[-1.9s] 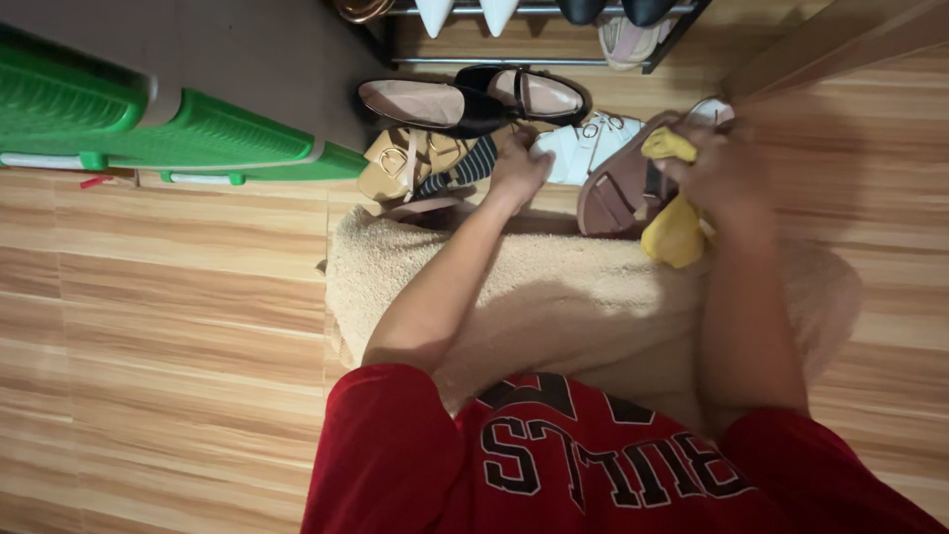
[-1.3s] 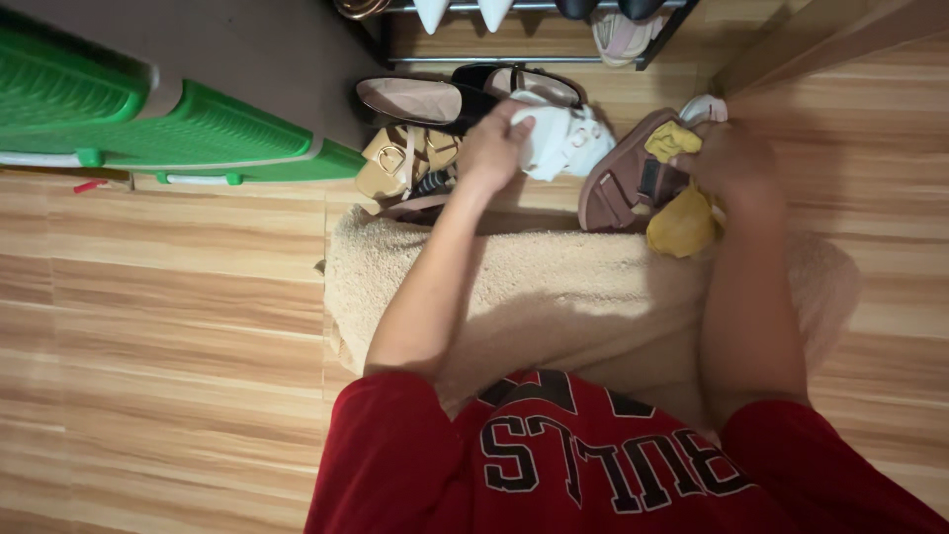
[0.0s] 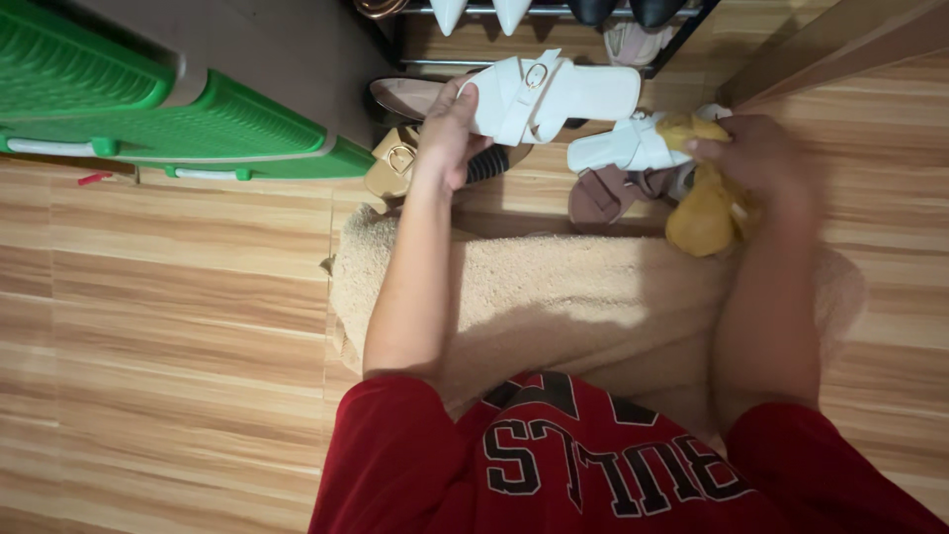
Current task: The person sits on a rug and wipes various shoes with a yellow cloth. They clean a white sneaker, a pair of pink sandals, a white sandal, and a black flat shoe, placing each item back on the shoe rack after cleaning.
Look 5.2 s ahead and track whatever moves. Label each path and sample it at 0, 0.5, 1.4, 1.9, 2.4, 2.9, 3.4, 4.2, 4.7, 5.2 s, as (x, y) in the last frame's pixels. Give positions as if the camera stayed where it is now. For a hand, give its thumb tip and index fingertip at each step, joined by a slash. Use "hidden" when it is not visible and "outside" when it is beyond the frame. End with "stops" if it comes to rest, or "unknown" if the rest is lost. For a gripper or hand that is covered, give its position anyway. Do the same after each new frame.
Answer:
yellow cloth: (703, 193) (616, 110) (634, 160) (617, 129) (635, 167) (615, 201) (673, 123) (637, 99) (669, 101) (617, 162)
white buckle sandal: (546, 98) (563, 109) (583, 116) (568, 98) (572, 127) (571, 78) (585, 113) (584, 164) (589, 133) (577, 117)
left hand: (469, 85)/(483, 80) (499, 93)/(515, 89) (514, 95)/(527, 88) (499, 84)/(513, 76) (510, 89)/(521, 82) (578, 131)/(557, 91) (579, 143)/(567, 109) (585, 174)/(586, 134) (578, 161)/(574, 116) (567, 141)/(563, 103)
right hand: (692, 147)/(717, 129) (630, 123)/(609, 110) (606, 159)/(581, 152) (637, 127)/(620, 117) (623, 154)/(646, 105) (618, 145)/(613, 125) (698, 100)/(705, 80) (641, 120)/(629, 107) (671, 119)/(655, 126) (626, 162)/(602, 146)

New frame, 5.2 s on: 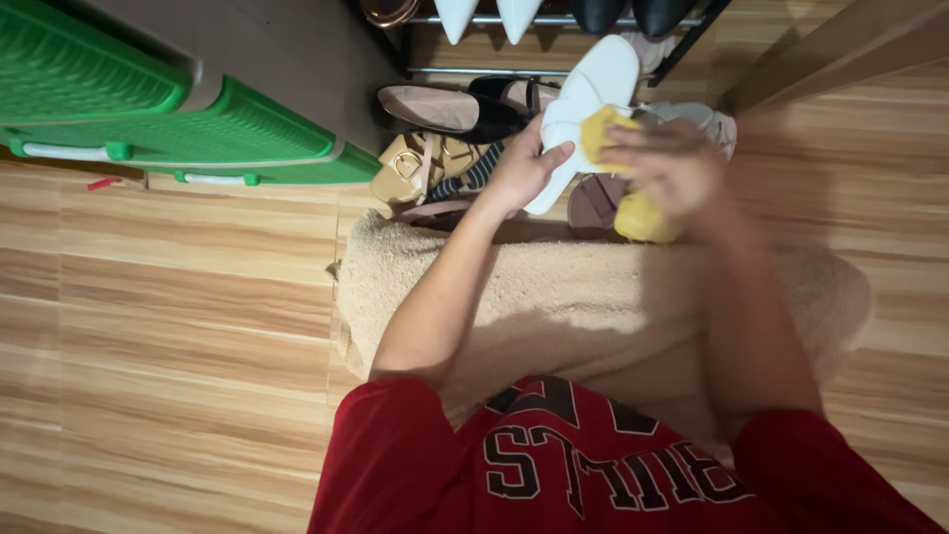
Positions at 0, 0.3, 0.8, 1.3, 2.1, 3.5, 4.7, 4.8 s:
yellow cloth: (623, 166) (685, 103) (727, 117) (758, 135) (776, 138) (641, 124) (602, 122) (622, 108)
white buckle sandal: (583, 122) (600, 132) (601, 158) (613, 191) (601, 207) stops
white buckle sandal: (667, 120) (667, 120) (667, 120) (667, 120) (697, 117) (634, 100) (597, 121) (593, 110)
left hand: (573, 146)/(569, 107) (582, 157)/(578, 114) (591, 175)/(589, 137) (593, 194)/(600, 158) (623, 140)/(618, 109) (555, 174)/(553, 118) (576, 144)/(570, 117) (570, 137)/(568, 115)
right hand: (632, 166)/(608, 150) (698, 118)/(686, 91) (743, 111)/(727, 77) (803, 89)/(806, 54) (826, 93)/(833, 53) (650, 150)/(628, 125) (612, 148)/(594, 121) (635, 139)/(614, 113)

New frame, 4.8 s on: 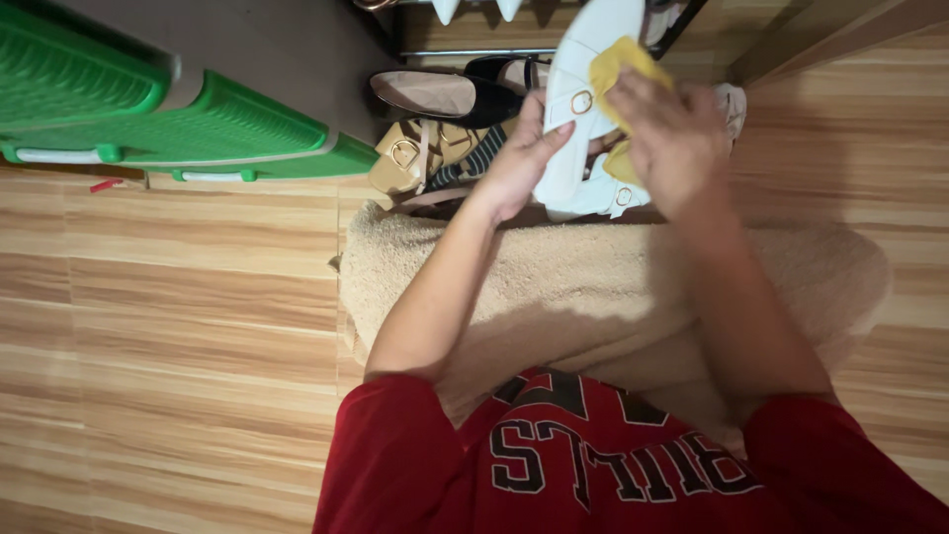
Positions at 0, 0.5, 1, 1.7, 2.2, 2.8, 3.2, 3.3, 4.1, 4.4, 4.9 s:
yellow cloth: (623, 89) (553, 155) (558, 145) (627, 175) (594, 177) (597, 134) (612, 132) (607, 131) (546, 184) (593, 161) (715, 132)
white buckle sandal: (587, 98) (572, 76) (573, 90) (554, 87) (569, 107) (561, 106) (580, 110) (583, 112) (515, 83) (481, 84) (534, 119)
left hand: (570, 122)/(567, 100) (509, 92)/(567, 89) (507, 95)/(564, 84) (532, 97)/(543, 76) (569, 127)/(582, 106) (524, 93)/(576, 89) (550, 101)/(595, 96) (552, 102)/(594, 97) (476, 81)/(544, 71) (437, 79)/(499, 53) (489, 85)/(527, 80)
right hand: (637, 121)/(615, 95) (562, 195)/(535, 163) (578, 173)/(551, 149) (679, 124)/(682, 83) (597, 156)/(589, 118) (607, 139)/(585, 112) (627, 123)/(607, 87) (614, 130)/(594, 96) (564, 190)/(540, 163) (627, 164)/(607, 130) (722, 119)/(709, 93)

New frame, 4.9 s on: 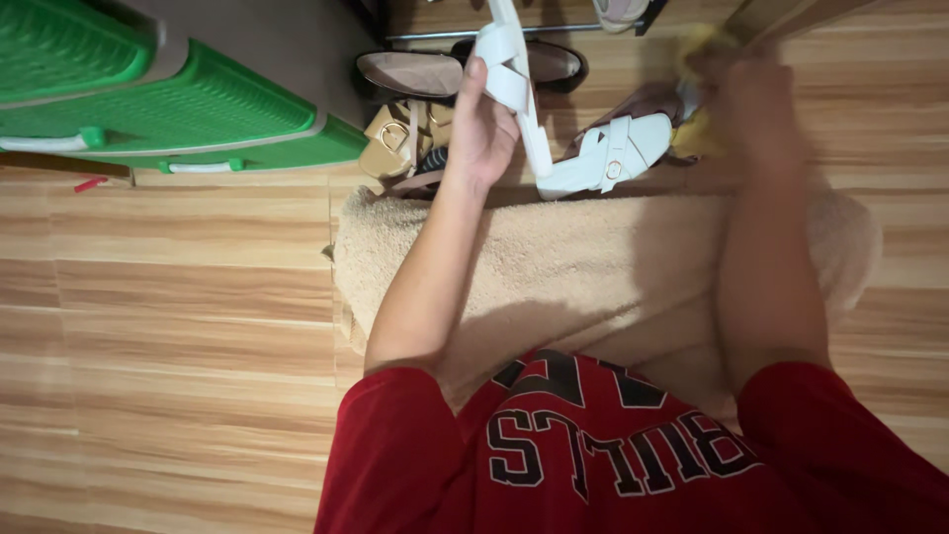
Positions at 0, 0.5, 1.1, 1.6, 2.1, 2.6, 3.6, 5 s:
yellow cloth: (700, 92) (726, 89) (718, 105) stops
white buckle sandal: (608, 157) (608, 157) (588, 140) (557, 64) (502, 74) (513, 84) (601, 65) outside
white buckle sandal: (512, 82) (480, 93) (459, 58) (468, 55) (468, 48) (479, 44) (576, 27) outside
left hand: (470, 61)/(508, 55) (454, 79)/(486, 73) (426, 66)/(430, 49) (438, 70)/(437, 46) (443, 72)/(458, 48) (443, 73)/(473, 46) (594, 113)/(581, 84) (626, 1)/outside
right hand: (708, 88)/(693, 62) (659, 118)/(678, 102) (669, 102)/(670, 90) (672, 61)/(667, 52) (598, 98)/(592, 94) (579, 110)/(585, 103) (642, 96)/(632, 84) outside

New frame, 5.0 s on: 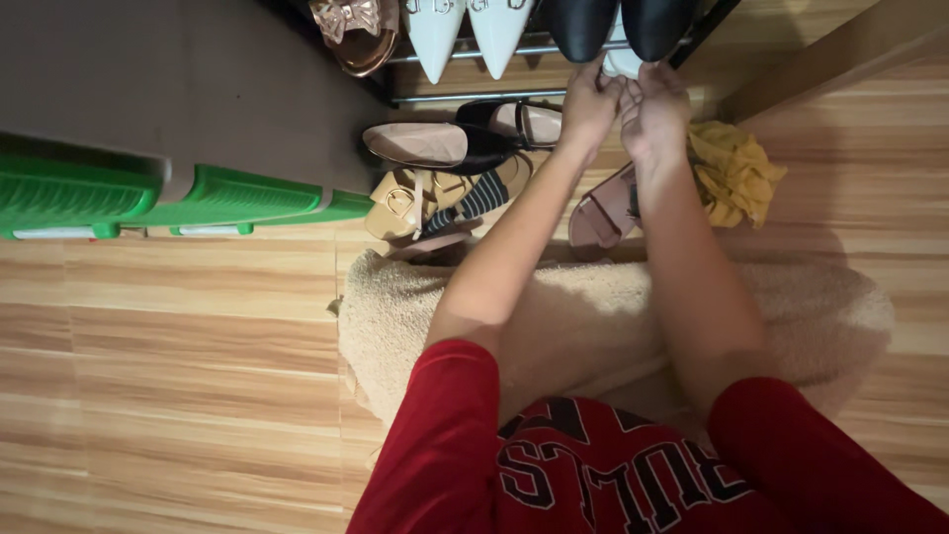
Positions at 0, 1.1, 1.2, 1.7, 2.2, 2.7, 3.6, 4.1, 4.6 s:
yellow cloth: (733, 174) (733, 174) (733, 174) (733, 174) (733, 174) (733, 174) (702, 186) (719, 158) (628, 175)
white buckle sandal: (623, 59) (616, 85) stops
white buckle sandal: (618, 36) (607, 65) (607, 65) (607, 65) (607, 65) (607, 65) (607, 65) hidden hidden
black flat shoe: (436, 147) (436, 147) (436, 147) (436, 147) (419, 166) (453, 171) (600, 205) (596, 191) (589, 214)
left hand: (622, 80)/(609, 48) (592, 162)/(580, 121) (569, 179)/(564, 142) (447, 160)/(445, 139) (425, 154)/(418, 128) (390, 154)/(375, 132) (557, 209)/(568, 179) (553, 193)/(561, 170) (563, 201)/(571, 178)
right hand: (651, 62)/(645, 49) (641, 111)/(641, 101) (638, 124)/(637, 113) (543, 179)/(541, 158) (465, 196)/(467, 143) (498, 187)/(502, 172) (691, 180)/(717, 139) (745, 142)/(769, 107) (633, 166)/(643, 123)

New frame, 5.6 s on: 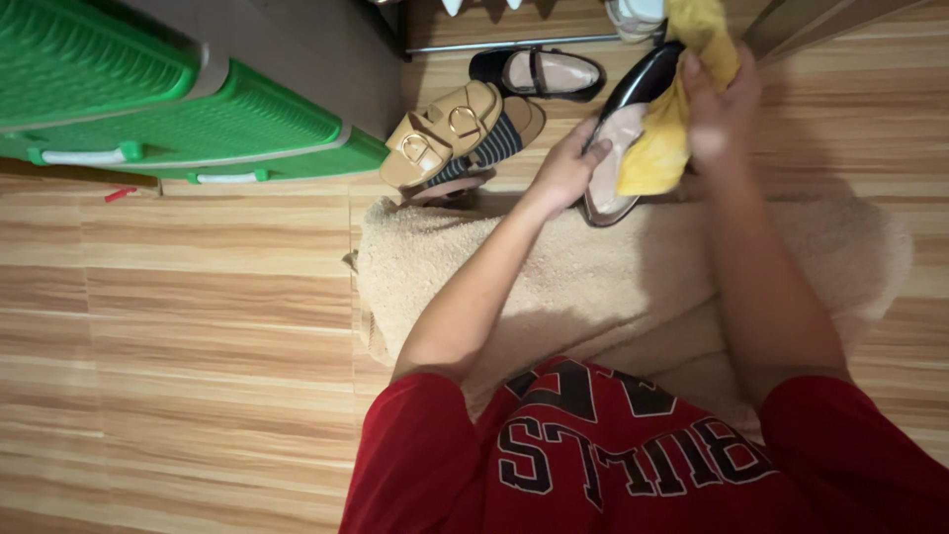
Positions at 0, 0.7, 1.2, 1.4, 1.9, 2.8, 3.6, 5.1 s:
yellow cloth: (675, 107) (593, 139) (667, 107) (674, 105) (728, 76) (670, 117) (725, 79) (775, 64)
black flat shoe: (632, 133) (556, 73) (604, 100) (610, 104) (624, 117) (655, 83) (664, 103) (679, 96)
left hand: (609, 139)/(601, 111) (546, 98)/(532, 79) (559, 85)/(540, 62) (560, 88)/(562, 76) (585, 120)/(577, 109) (603, 130)/(609, 114) (617, 141)/(621, 124) (628, 169)/(613, 109)
right hand: (696, 56)/(711, 37) (585, 141)/(596, 95) (652, 103)/(674, 71) (656, 96)/(680, 70) (718, 67)/(745, 31) (660, 92)/(669, 75) (721, 63)/(783, 14) (793, 2)/outside

